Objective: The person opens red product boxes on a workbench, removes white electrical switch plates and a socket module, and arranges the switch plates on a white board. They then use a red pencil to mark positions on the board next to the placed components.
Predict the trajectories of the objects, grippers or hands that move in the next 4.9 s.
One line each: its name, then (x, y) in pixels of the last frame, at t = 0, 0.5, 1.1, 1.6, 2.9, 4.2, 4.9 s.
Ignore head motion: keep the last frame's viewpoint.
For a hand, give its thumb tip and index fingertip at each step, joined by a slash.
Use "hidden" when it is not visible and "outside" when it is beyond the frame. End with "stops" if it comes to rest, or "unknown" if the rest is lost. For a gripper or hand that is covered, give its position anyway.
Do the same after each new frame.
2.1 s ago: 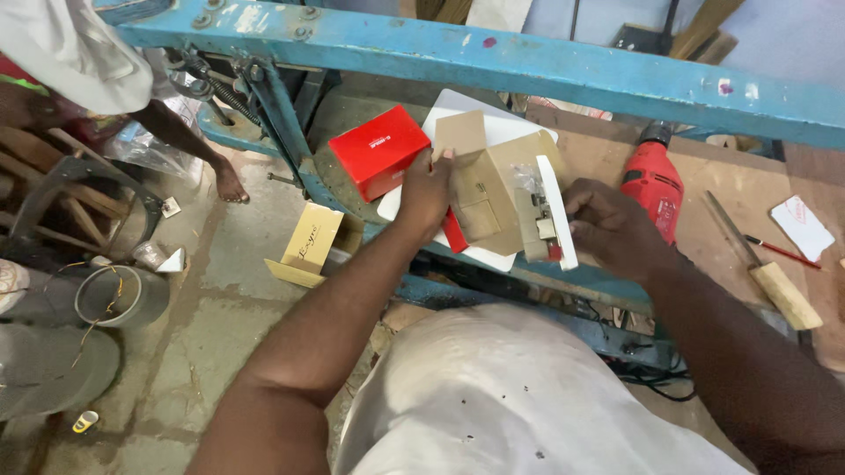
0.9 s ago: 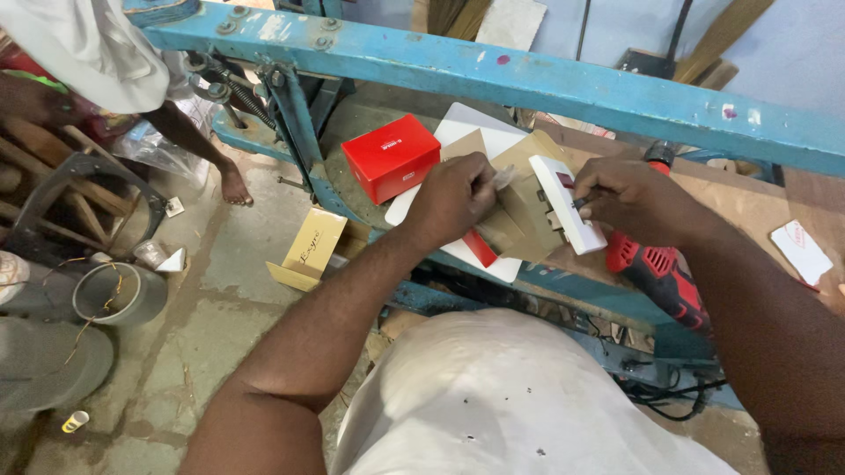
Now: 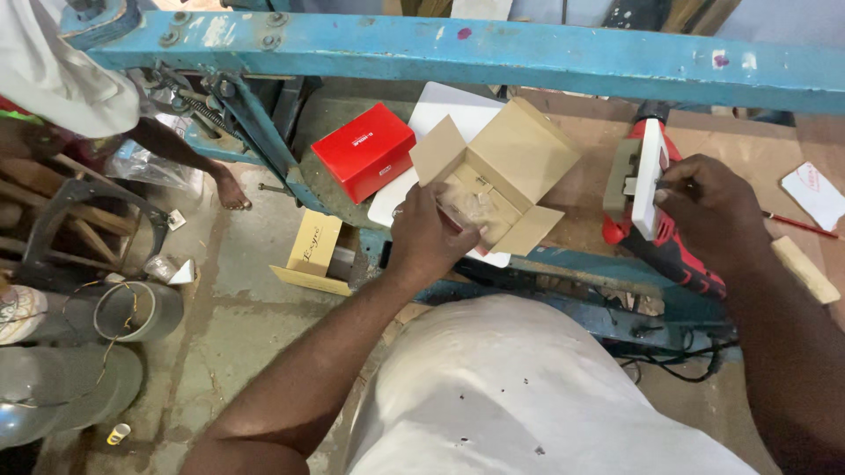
red cardboard product box: (483, 193) (487, 206) (471, 253) (453, 251) (494, 256) outside hidden
white switch plate with red indicator: (642, 179) (613, 175) (515, 150) stops
small clear plastic bag of screws: (467, 206) (477, 237) (448, 289) (446, 284) hidden hidden hidden
left hand: (481, 234)/(443, 183) (477, 252)/(445, 184) (440, 276)/(426, 213) (423, 260)/(396, 207) (477, 266)/(453, 221) unknown
right hand: (660, 197)/(667, 188) (614, 193)/(623, 181) (519, 158)/(523, 157) (569, 303)/(530, 216) (515, 322)/(491, 263) outside unknown

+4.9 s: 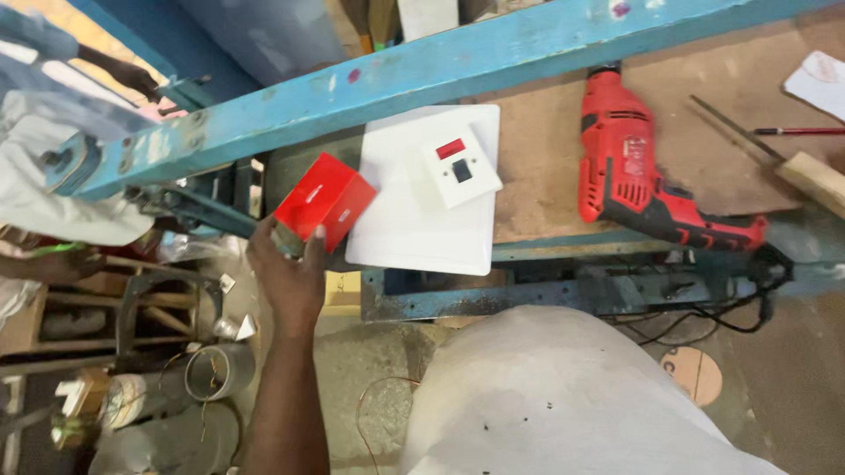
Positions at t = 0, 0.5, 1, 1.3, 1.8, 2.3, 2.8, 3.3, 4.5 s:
red cardboard product box: (325, 202) (337, 199) (444, 296) (438, 296) (445, 326) (454, 330) (461, 335) stops
left hand: (320, 232)/(272, 216) (344, 239)/(299, 200) (398, 347)/(393, 312) (388, 356)/(365, 277) (395, 334)/(393, 281) (416, 340)/(410, 285) (425, 347)/(418, 289) stops

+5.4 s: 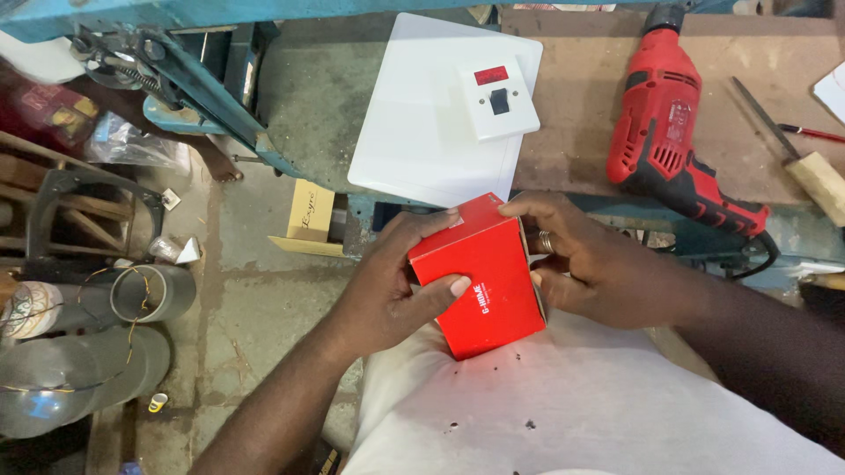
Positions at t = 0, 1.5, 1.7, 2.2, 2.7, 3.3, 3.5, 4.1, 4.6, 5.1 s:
red cardboard product box: (479, 277) (517, 261) (527, 258) (501, 266) (511, 225) (544, 238) (538, 242) (535, 244) (537, 229) (546, 225)
left hand: (459, 283)/(456, 217) (535, 256)/(495, 181) (545, 251)/(516, 182) (520, 242)/(505, 176) (482, 206)/(455, 175) (513, 278)/(479, 264) (507, 281)/(480, 262) (492, 284)/(479, 242) (512, 273)/(493, 233) (526, 272)/(511, 237)
right hand: (537, 285)/(507, 211) (563, 283)/(537, 180) (565, 275)/(552, 173) (551, 286)/(536, 185) (562, 230)/(557, 167) (562, 208)/(535, 165) (554, 214)/(525, 169) (544, 220)/(523, 161) (539, 242)/(553, 136) (542, 257)/(581, 145)

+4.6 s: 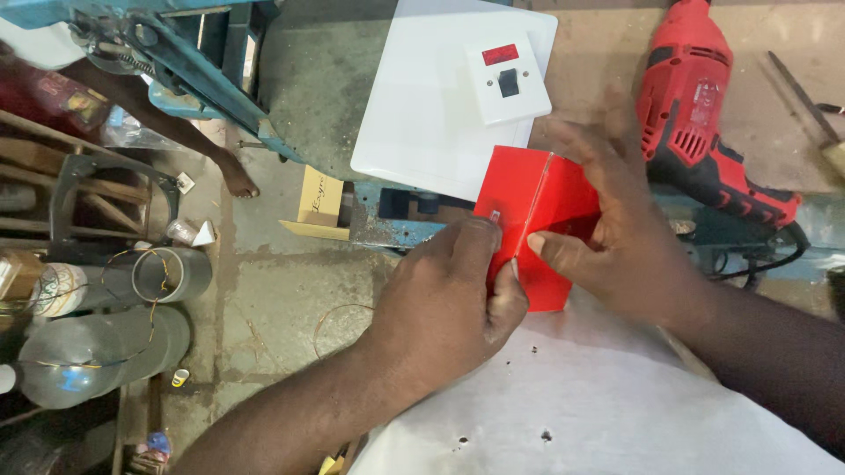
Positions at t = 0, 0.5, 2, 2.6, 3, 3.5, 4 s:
red cardboard product box: (535, 224) (544, 221) (562, 241) (557, 242) (559, 234) (563, 238) (557, 223)
left hand: (507, 270)/(488, 229) (521, 270)/(507, 233) (538, 301)/(519, 292) (537, 307)/(518, 295) (539, 305)/(522, 288) (541, 297)/(522, 284) (562, 279)/(530, 245)
right hand: (537, 238)/(555, 124) (541, 253)/(585, 134) (560, 268)/(598, 174) (554, 279)/(589, 180) (556, 270)/(591, 180) (573, 248)/(604, 177) (569, 238)/(577, 161)

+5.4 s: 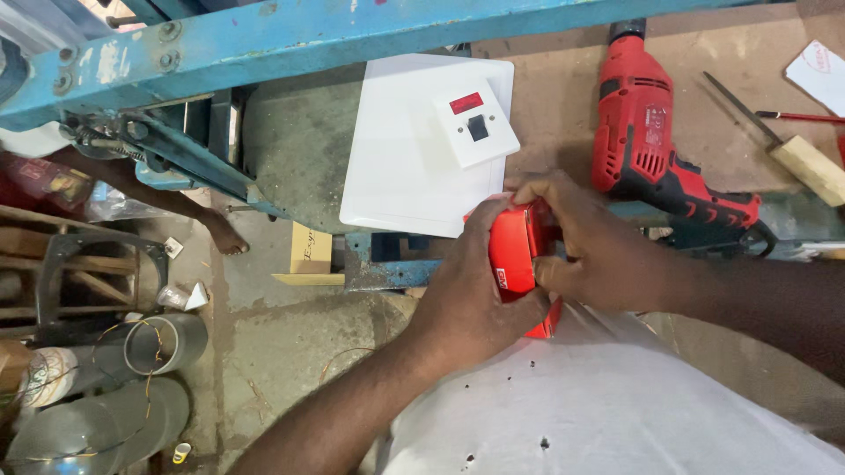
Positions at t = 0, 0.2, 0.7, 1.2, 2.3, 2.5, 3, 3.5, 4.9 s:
red cardboard product box: (520, 261) (519, 260) (517, 268) (520, 277) (499, 273) (497, 268) (490, 272) (473, 256) (455, 245)
white switch plate with red indicator: hidden hidden hidden hidden (496, 275) (495, 271) (483, 265) (464, 265) (452, 243)
left hand: (543, 300)/(501, 195) (542, 300)/(497, 197) (550, 294)/(501, 202) (546, 307)/(502, 214) (457, 292)/(451, 216) (465, 278)/(449, 214) (441, 206)/(449, 211) (402, 205)/(415, 200) (370, 192)/(405, 184)
right hand: (539, 271)/(515, 202) (536, 271)/(526, 210) (533, 261)/(533, 213) (540, 264)/(549, 227) (563, 216)/(546, 192) (544, 222)/(533, 195) (526, 263)/(513, 195) (536, 304)/(539, 291) (478, 247)/(467, 224)

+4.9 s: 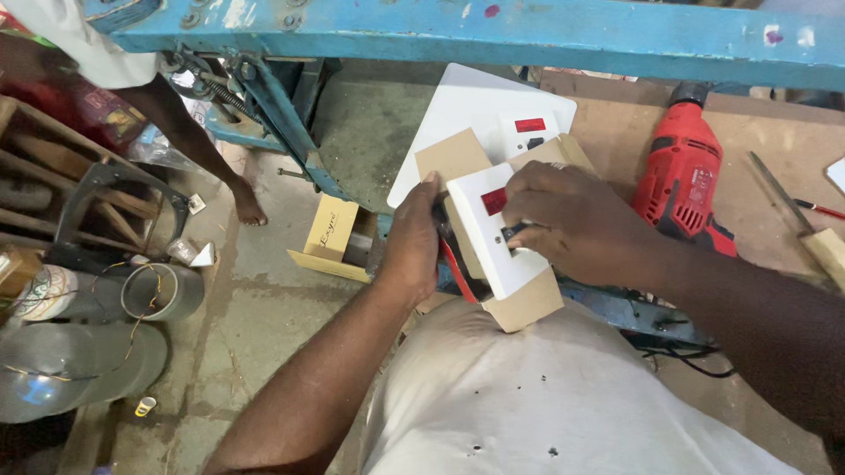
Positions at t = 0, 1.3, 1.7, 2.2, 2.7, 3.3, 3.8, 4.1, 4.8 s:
red cardboard product box: (491, 244) (416, 242) (363, 222) (468, 247) (516, 264) (510, 259) (511, 255) (514, 255) (475, 240)
white switch plate with red indicator: (502, 230) hidden (470, 181) (466, 157) stops
left hand: (429, 175)/(458, 179) (329, 186)/(381, 165) (280, 212)/(314, 196) (411, 252)/(418, 234) (480, 280)/(481, 237) (490, 290)/(460, 215) (485, 266)/(465, 209) (485, 269)/(474, 212) (438, 232)/(429, 196)
right hand: (518, 245)/(513, 222) (506, 201)/(500, 178) (477, 172)/(467, 156) (517, 263)/(499, 214) (579, 279)/(552, 235) (552, 310)/(534, 267) (551, 305)/(532, 272) (557, 301)/(534, 271) (564, 295)/(574, 230)

